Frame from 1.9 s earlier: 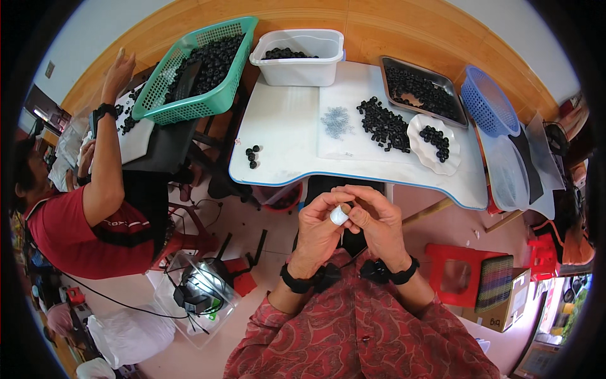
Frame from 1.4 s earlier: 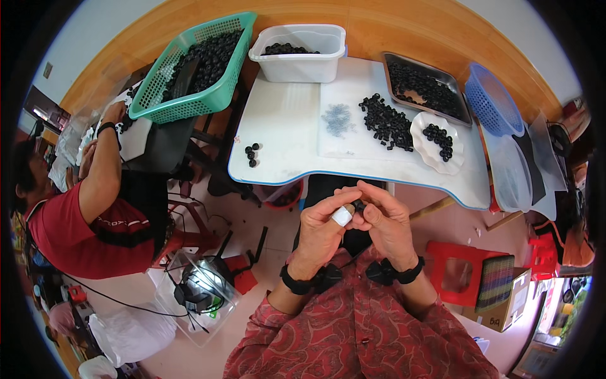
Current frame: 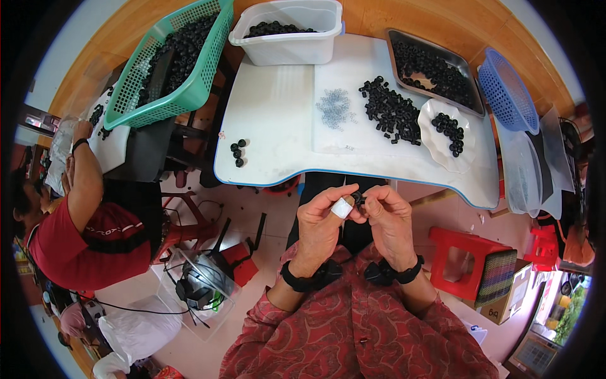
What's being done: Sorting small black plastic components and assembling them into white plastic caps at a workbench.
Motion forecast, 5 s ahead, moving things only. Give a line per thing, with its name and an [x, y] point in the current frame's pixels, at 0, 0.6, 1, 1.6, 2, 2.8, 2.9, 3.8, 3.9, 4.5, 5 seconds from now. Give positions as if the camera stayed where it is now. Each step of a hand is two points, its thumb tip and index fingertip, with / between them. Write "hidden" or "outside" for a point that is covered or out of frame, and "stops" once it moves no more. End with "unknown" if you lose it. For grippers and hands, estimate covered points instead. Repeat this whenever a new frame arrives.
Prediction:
black round plastic cap: [357, 198] [354, 191] [355, 190] [353, 187] [350, 186] [337, 180] stops
small black cylindrical insert: [363, 200] [361, 195] [359, 193] [358, 190] [354, 187] [350, 183] [350, 181] [339, 186] [340, 185] [343, 178] [342, 178]
left hand: [348, 202]/[354, 186] [352, 198]/[355, 180] [348, 194]/[352, 179] [347, 191]/[351, 177] [343, 191]/[347, 178] [328, 183]/[337, 172] stops
right hand: [372, 200]/[367, 198] [367, 197]/[364, 196] [365, 194]/[363, 191] [362, 194]/[362, 186] [361, 191]/[360, 183] [354, 188]/[352, 182] [354, 186]/[351, 179] [346, 189]/[341, 180] [345, 188]/[340, 180] [350, 184]/[347, 173] [349, 184]/[347, 175]

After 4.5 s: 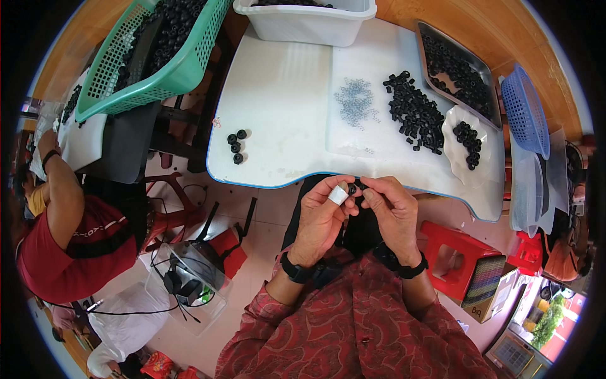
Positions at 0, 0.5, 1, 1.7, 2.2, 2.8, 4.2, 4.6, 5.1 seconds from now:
left hand: [341, 187]/[349, 177] [341, 188]/[350, 176] [341, 189]/[349, 178] [343, 193]/[348, 179] [344, 195]/[349, 182] [337, 192]/[343, 180] [305, 181]/[317, 160] [320, 184]/[321, 169] [320, 189]/[321, 176]
right hand: [367, 192]/[365, 181] [367, 194]/[365, 183] [364, 195]/[362, 186] [363, 197]/[362, 188] [361, 200]/[363, 189] [355, 197]/[354, 189] [323, 172]/[325, 172] [315, 173]/[308, 157] [309, 172]/[298, 166]

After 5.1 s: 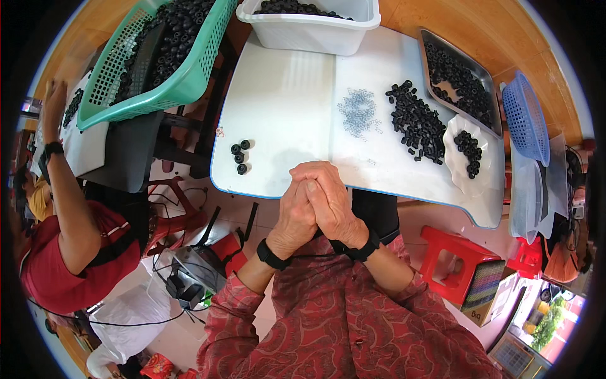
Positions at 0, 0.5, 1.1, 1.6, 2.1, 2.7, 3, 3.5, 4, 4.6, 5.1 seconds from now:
black round plastic cap: hidden hidden [318, 179] [320, 189] [330, 198] [344, 143] [340, 91] hidden hidden hidden hidden
left hand: [323, 199]/[323, 186] [323, 195]/[322, 185] [311, 180]/[314, 165] [304, 185]/[316, 178] [321, 197]/[329, 188] [335, 138]/[344, 135] [331, 86]/[338, 85] [301, 9]/[305, 7] [357, 131]/[366, 126] [375, 185]/[381, 178] [386, 190]/[391, 186]
right hand: [313, 183]/[302, 177] [313, 182]/[303, 174] [328, 187]/[332, 171] [328, 194]/[328, 185] [336, 203]/[339, 199] [375, 166]/[377, 159] [372, 164]/[375, 161] [369, 171]/[373, 169] [379, 168]/[380, 168] [389, 182]/[376, 187] [399, 192]/[386, 197]

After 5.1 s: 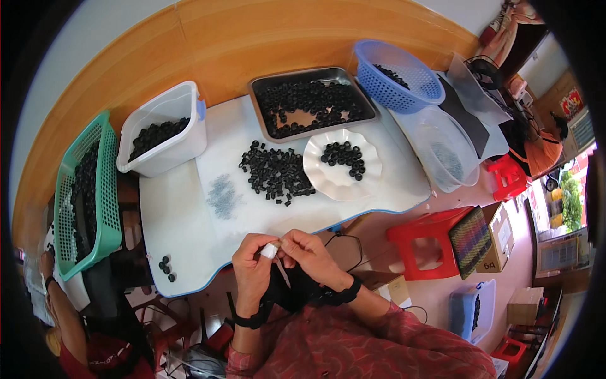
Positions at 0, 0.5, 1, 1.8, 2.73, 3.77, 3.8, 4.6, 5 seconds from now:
left hand: [273, 245]/[275, 239] [281, 243]/[284, 238] [273, 222]/[278, 209] [287, 207]/[288, 198] [278, 217]/[280, 204] [282, 219]/[288, 207] [282, 218]/[288, 207] [308, 207]/[314, 193] [318, 204]/[320, 187]
right hand: [284, 240]/[279, 249] [291, 242]/[285, 248] [303, 238]/[303, 237] [303, 236]/[304, 234] [310, 229]/[309, 225] [311, 227]/[311, 223] [313, 227]/[313, 223] [346, 184]/[345, 180] [341, 188]/[339, 183]

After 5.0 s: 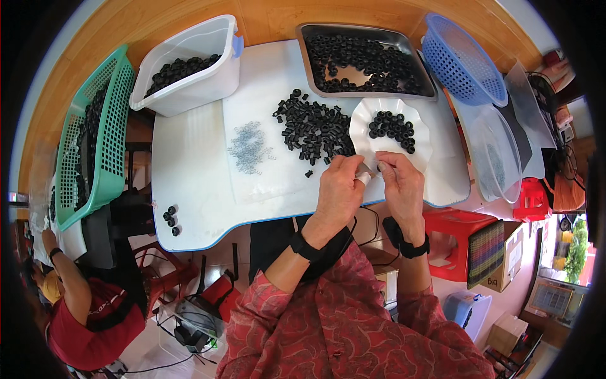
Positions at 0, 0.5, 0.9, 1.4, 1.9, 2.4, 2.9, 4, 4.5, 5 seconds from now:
black round plastic cap: [379, 168] [376, 172] [357, 178] [314, 203] [291, 211] [271, 211] [273, 213] [278, 226] stops
left hand: [355, 176]/[362, 158] [368, 178]/[371, 162] [355, 184]/[355, 167] [312, 208]/[313, 191] [285, 218]/[288, 200] [264, 216]/[267, 198] [267, 218]/[268, 202] [269, 229]/[277, 217] [265, 225]/[275, 210] [265, 228]/[273, 212]
right hand: [385, 164]/[383, 158] [389, 164]/[386, 159] [380, 172]/[375, 166] [339, 199]/[334, 192] [316, 207]/[312, 201] [290, 209]/[289, 203] [284, 214]/[281, 211] [288, 223]/[289, 220] [324, 177]/[315, 167] [316, 180]/[312, 171]

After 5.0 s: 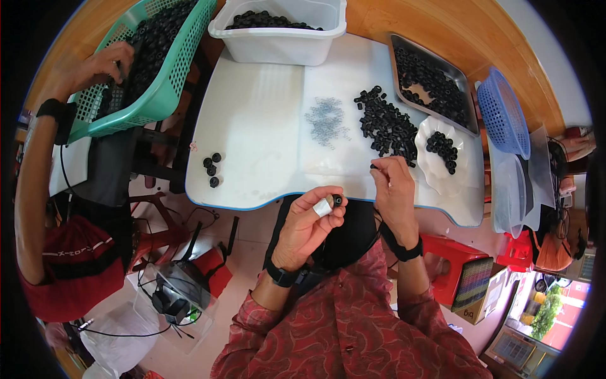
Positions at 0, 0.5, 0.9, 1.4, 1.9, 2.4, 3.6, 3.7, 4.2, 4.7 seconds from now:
black round plastic cap: [337, 200] [337, 201] [337, 203] [342, 207] [341, 209] [345, 209] [335, 213] stops
small black cylindrical insert: [374, 167] [361, 189] [360, 194] [356, 198] [350, 199] [352, 197] [345, 210] [345, 210] [343, 213] [342, 214]
left hand: [327, 203]/[338, 189] [326, 203]/[336, 190] [325, 206]/[336, 192] [330, 209]/[342, 195] [329, 211]/[341, 197] [331, 210]/[343, 197] [320, 216]/[334, 200] stops
right hand: [377, 171]/[376, 163] [366, 191]/[359, 179] [366, 196]/[356, 184] [363, 200]/[355, 189] [356, 202]/[351, 191] [358, 202]/[352, 185] [349, 212]/[347, 202] [349, 213]/[347, 202] [347, 216]/[345, 206] [346, 216]/[344, 207]

